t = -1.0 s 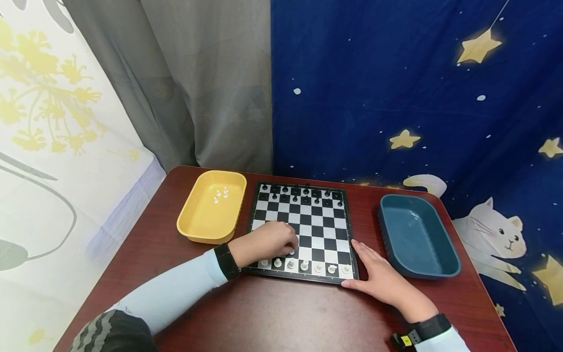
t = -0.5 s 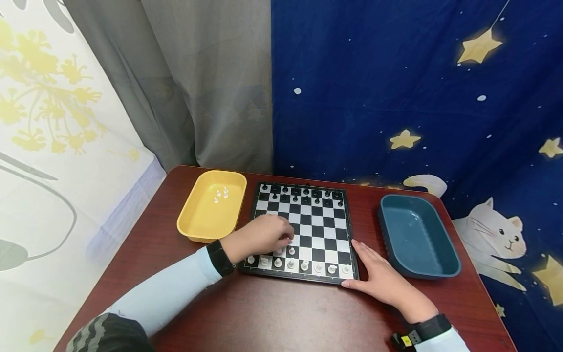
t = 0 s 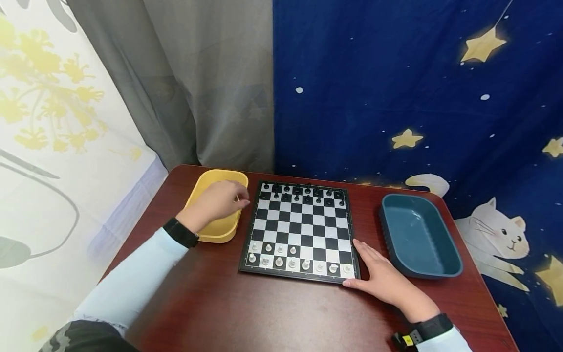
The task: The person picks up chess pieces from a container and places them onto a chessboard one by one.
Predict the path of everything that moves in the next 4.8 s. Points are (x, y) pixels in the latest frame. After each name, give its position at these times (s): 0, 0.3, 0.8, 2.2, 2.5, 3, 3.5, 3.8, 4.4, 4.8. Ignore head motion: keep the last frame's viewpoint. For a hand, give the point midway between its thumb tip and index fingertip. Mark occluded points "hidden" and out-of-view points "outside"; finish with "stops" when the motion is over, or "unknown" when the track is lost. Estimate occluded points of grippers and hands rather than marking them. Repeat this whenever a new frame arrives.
white chess pawn: (217, 200) (217, 200) (217, 200) (218, 197) (238, 205) (275, 218) (303, 248) (306, 253) stops
left hand: (252, 203) (227, 194) (221, 194) (221, 195) (234, 196) (277, 218) (307, 246) (311, 251) (312, 252) (310, 246)

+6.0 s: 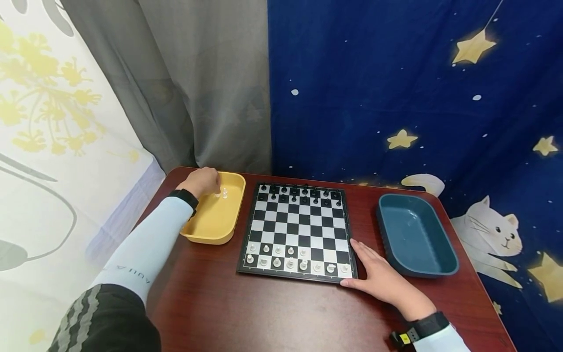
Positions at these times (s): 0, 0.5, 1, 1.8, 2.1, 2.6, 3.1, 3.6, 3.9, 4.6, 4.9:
white chess pawn: (217, 194) (218, 194) (220, 192) (282, 223) (308, 236) (318, 253) stops
left hand: (220, 190) (217, 189) (219, 189) (281, 217) (308, 234) (321, 249) (322, 251) (322, 252) (322, 249) (250, 181) (229, 182)

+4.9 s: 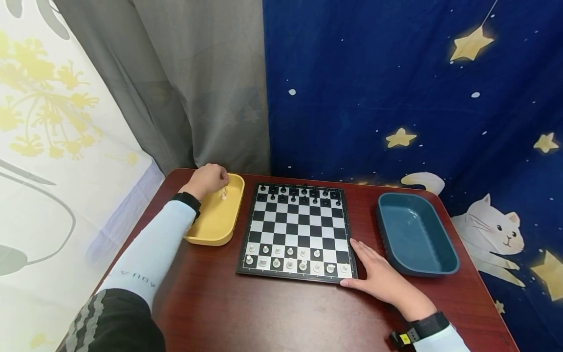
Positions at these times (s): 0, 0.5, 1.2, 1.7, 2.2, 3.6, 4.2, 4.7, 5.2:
white chess pawn: (224, 193) (224, 192) (221, 188) (243, 188) (290, 205) hidden (331, 256) stops
left hand: (228, 183) (224, 188) (222, 184) (248, 185) (295, 203) (338, 253) (337, 253) (310, 218) (249, 184)

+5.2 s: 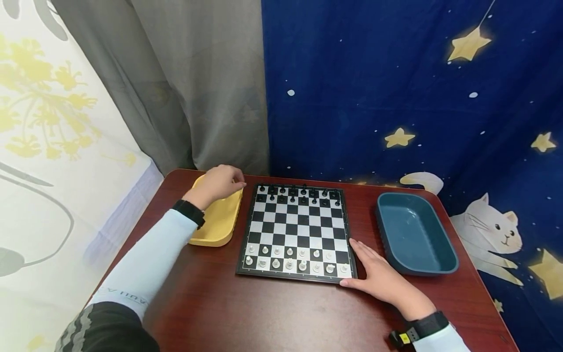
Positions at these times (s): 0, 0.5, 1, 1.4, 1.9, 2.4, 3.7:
white chess pawn: (223, 197) (223, 197) (221, 196) (224, 193) (252, 187) hidden hidden
left hand: (248, 184) (227, 193) (223, 193) (224, 189) (254, 185) (309, 209) unknown

